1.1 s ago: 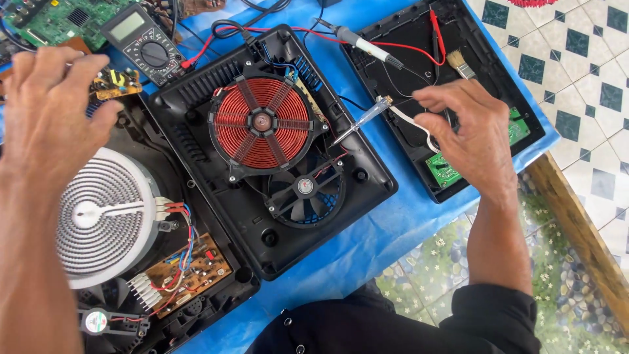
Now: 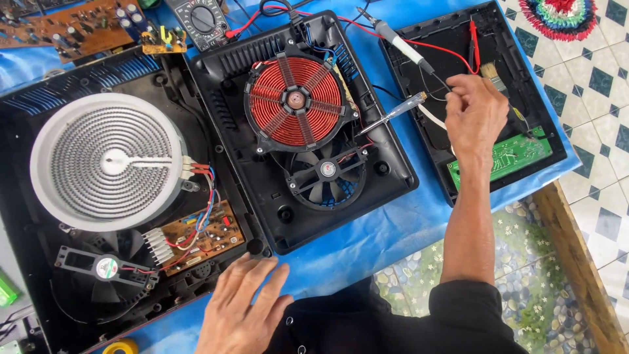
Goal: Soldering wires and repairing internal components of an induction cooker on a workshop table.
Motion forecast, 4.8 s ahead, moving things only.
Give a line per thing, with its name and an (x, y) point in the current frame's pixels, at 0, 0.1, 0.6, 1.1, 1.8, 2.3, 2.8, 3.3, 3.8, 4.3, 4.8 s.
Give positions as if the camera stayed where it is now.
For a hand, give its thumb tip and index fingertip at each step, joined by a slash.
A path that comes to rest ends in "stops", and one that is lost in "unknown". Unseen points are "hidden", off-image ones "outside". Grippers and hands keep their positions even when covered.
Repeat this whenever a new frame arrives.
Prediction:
clear-handled tester screwdriver: (393, 113) (393, 113) (393, 113) (393, 113) (393, 113) (361, 108) (371, 105) (384, 150) (399, 132) (349, 127) (368, 144)
grey and white soldering iron: (403, 45) (405, 44) (421, 72) (413, 75) stops
left hand: (292, 293)/(287, 269) (296, 281)/(291, 259) (305, 260)/(302, 239) (307, 256)/(308, 235) (307, 235)/(310, 230) (311, 233)/(310, 227) (290, 233)/(301, 232) (287, 238)/(298, 238) stops
right hand: (455, 93)/(451, 79) (464, 92)/(456, 78) (472, 132)/(461, 118) (409, 119)/(412, 99) (369, 83)/(380, 77) (360, 110)/(349, 80) (369, 117)/(373, 81) (369, 158)/(371, 148) (427, 131)/(417, 130) (347, 130)/(364, 133) (364, 150)/(386, 149)

